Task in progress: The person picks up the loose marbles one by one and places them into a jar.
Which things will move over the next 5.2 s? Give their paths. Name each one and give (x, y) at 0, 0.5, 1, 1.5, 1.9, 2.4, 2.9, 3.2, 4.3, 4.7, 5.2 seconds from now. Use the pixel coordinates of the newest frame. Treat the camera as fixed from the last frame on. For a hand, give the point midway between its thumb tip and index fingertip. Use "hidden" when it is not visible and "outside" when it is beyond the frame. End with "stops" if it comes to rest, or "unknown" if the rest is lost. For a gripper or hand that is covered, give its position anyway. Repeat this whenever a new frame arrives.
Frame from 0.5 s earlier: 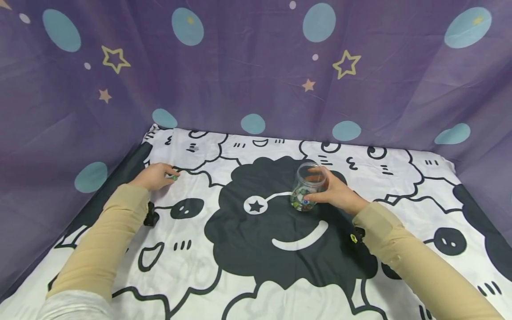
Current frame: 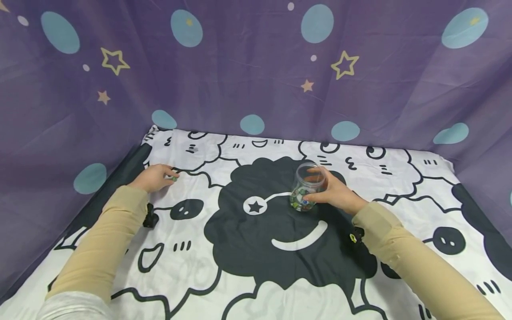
green glass marble: (173, 178) (174, 179) (179, 180) (181, 181) (186, 182) (194, 181) (203, 180) (210, 178) (265, 179) (284, 173) (303, 168)
left hand: (171, 180) (170, 181) (176, 180) (176, 183) (182, 184) (191, 183) (198, 182) (205, 181) (262, 181) (281, 176) (299, 172)

